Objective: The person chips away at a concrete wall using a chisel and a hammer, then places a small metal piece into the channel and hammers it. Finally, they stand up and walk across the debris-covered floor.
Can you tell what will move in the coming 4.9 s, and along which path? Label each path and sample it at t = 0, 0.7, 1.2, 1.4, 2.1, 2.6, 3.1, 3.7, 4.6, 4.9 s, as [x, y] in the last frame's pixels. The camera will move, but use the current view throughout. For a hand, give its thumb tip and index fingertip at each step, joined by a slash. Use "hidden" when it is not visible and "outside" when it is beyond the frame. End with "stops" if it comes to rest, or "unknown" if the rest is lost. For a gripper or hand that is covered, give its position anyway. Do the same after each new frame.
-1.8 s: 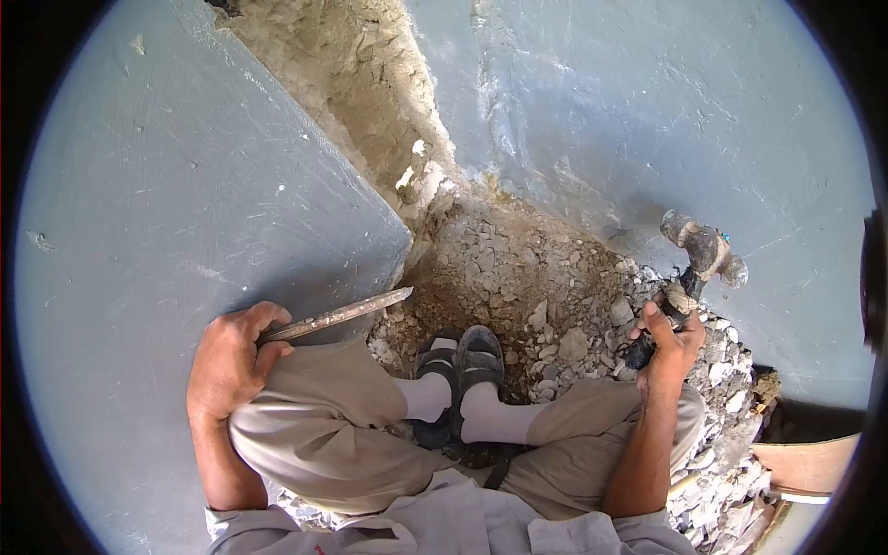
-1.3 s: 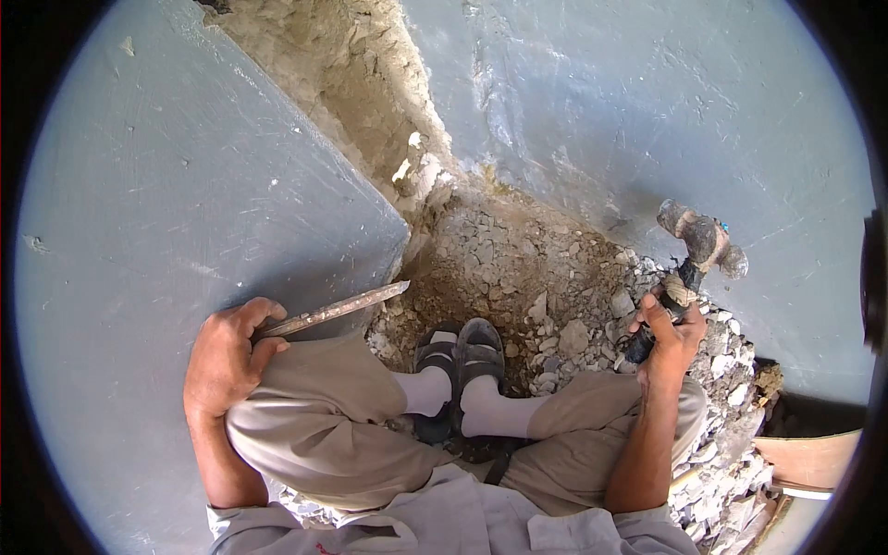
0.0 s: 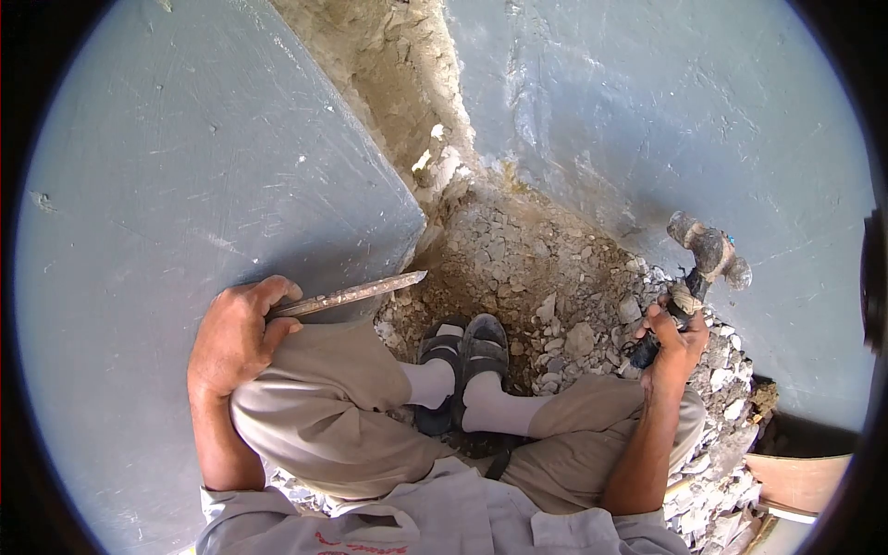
pointed steel chisel: [344, 296] [341, 297] [347, 295] [349, 293] [352, 292] [349, 291] [351, 294] [347, 295] [307, 335] [310, 334]
right hand: [656, 308]/[668, 292] [654, 308]/[668, 293] [656, 307]/[669, 291] [659, 307]/[673, 291] [658, 306]/[672, 293] [659, 304]/[672, 290] [655, 306]/[668, 293] [652, 304]/[665, 292] [443, 386]/[447, 377] [460, 378]/[459, 370]

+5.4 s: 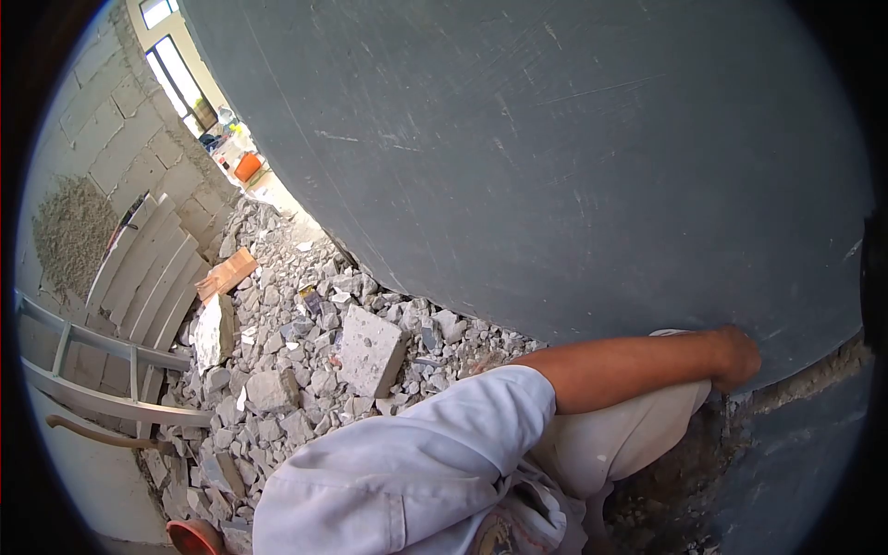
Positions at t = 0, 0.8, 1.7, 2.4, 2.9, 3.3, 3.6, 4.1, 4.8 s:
pointed steel chisel: [726, 405] [735, 414] [684, 444] [698, 442] [701, 440] [701, 439] [701, 439] [696, 448] [724, 413]
hammer with black wrapped handle: hidden hidden [717, 550] outside [708, 512] [697, 496] [723, 551] [717, 533] hidden
left hand: [719, 377]/[726, 377] [723, 377]/[726, 375] [682, 451]/[682, 453] [704, 450]/[703, 452] [706, 448]/[706, 449] [706, 447]/[706, 449] [706, 445]/[706, 448] [702, 456]/[701, 458] [713, 389]/[716, 380]
right hand: [600, 467]/[595, 460] [664, 517]/[663, 510] [704, 543]/[707, 546] [754, 542]/[751, 548] [701, 504]/[701, 507] [690, 498]/[689, 501] [723, 532]/[724, 536] [713, 521]/[714, 524] [674, 497]/[671, 494]

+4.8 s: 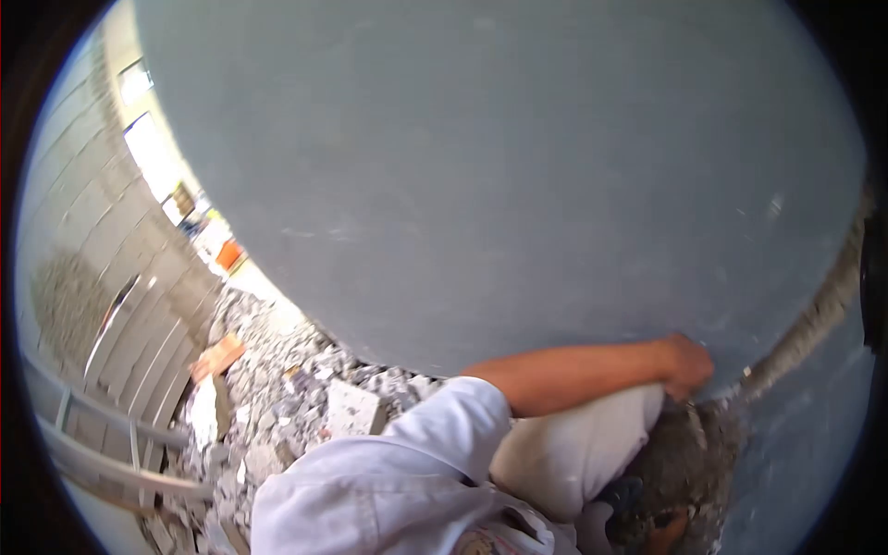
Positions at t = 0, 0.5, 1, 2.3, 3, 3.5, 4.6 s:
pointed steel chisel: [692, 413] [698, 417] [695, 417] [691, 417] [691, 419] [698, 408] [720, 411]
left hand: [674, 395]/[677, 386] [676, 392]/[685, 388] [674, 395]/[682, 389] [670, 401]/[680, 390] [671, 402]/[683, 391] [673, 392]/[675, 383] [702, 403]/[697, 400]
right hand: [679, 504]/[676, 501] [604, 471]/[602, 470] [597, 481]/[595, 480] [593, 482]/[593, 480] [598, 476]/[598, 474] [682, 512]/[683, 507] [746, 523]/[743, 531]

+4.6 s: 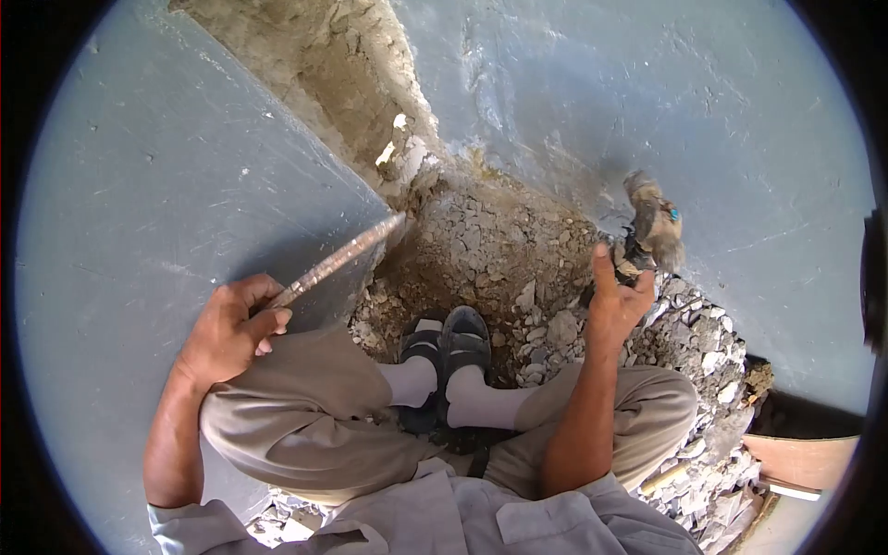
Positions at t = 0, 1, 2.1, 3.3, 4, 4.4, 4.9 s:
pointed steel chisel: [333, 262] [446, 248] [449, 205] [445, 205] stops
hammer with black wrapped handle: [637, 253] [584, 252] [572, 214] [707, 251] [510, 240] [707, 244] [618, 212]
left hand: [284, 314]/[280, 318] [455, 247]/[463, 249] [456, 197]/[460, 195] [451, 195]/[453, 195] [450, 200]/[454, 199] [446, 196]/[449, 196] [445, 194]/[449, 194]
right hand: [603, 248]/[617, 250] [555, 266]/[569, 261] [546, 228]/[555, 217] [646, 210]/[642, 215] [499, 250]/[502, 250] [639, 214]/[645, 208] [576, 231]/[589, 217]

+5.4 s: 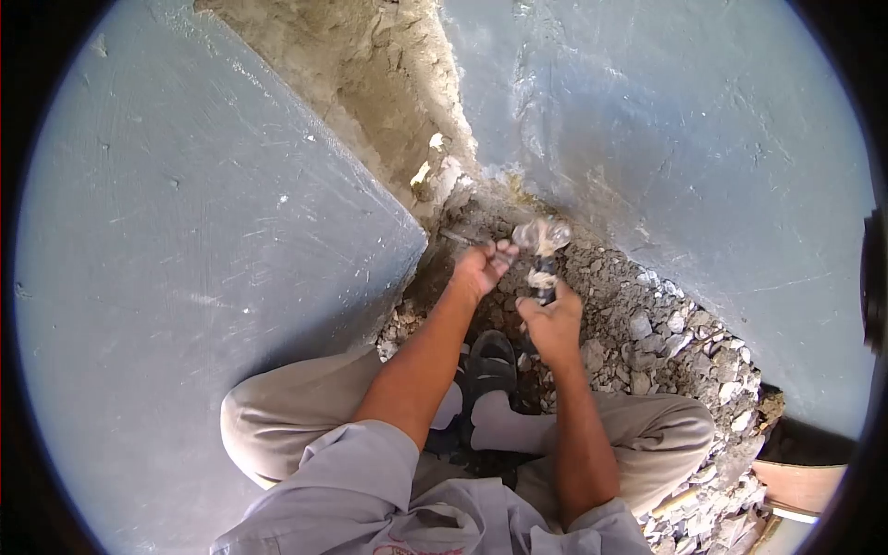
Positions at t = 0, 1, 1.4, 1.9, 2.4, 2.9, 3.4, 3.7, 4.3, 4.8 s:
hammer with black wrapped handle: [542, 269] [566, 296] [646, 314] [671, 306] [651, 284] [620, 269] [587, 265] [518, 290] [520, 287] [513, 290]
left hand: [488, 241]/[495, 240] [484, 231]/[488, 229] [476, 231]/[484, 230] [472, 228]/[478, 226] [464, 224]/[469, 224] [469, 227]/[474, 225] [473, 232]/[478, 231] [478, 234]/[485, 235] [471, 227]/[477, 227] [472, 224]/[475, 225]
right hand: [526, 302]/[531, 292] [535, 299]/[537, 297] [578, 280]/[582, 280] [612, 277]/[611, 274] [603, 278]/[601, 277] [579, 277]/[583, 278] [552, 282]/[563, 272] [513, 316]/[519, 309] [502, 312]/[506, 303] [499, 313]/[505, 304]

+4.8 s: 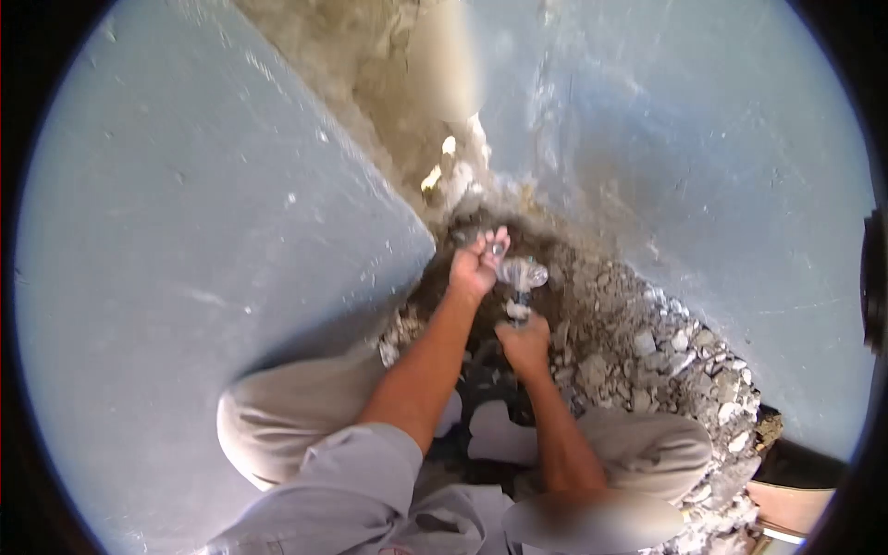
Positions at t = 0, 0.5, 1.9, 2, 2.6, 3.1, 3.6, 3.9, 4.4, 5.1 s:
pointed steel chisel: [480, 244] [477, 252] [493, 283] [490, 271] [479, 248] [479, 244] [488, 236] [485, 230] stops
hammer with black wrapped handle: [519, 301] [516, 296] [602, 290] [599, 288] [524, 293] [518, 286] [526, 276] [664, 234] [625, 230] [590, 280]
left hand: [482, 232]/[485, 234] [484, 242]/[488, 243] [498, 270]/[504, 271] [494, 262]/[499, 262] [482, 233]/[486, 233] [488, 229]/[492, 231] [489, 224]/[494, 224] [485, 216]/[490, 217] [479, 216]/[484, 218] [474, 217]/[485, 218]
right hand: [504, 324]/[510, 314] [501, 318]/[507, 313] [575, 303]/[586, 299] [573, 300]/[582, 296] [512, 310]/[517, 308] [503, 307]/[509, 304] [507, 295]/[509, 293] [616, 227]/[612, 233] [580, 240]/[581, 236] [541, 263]/[552, 257]

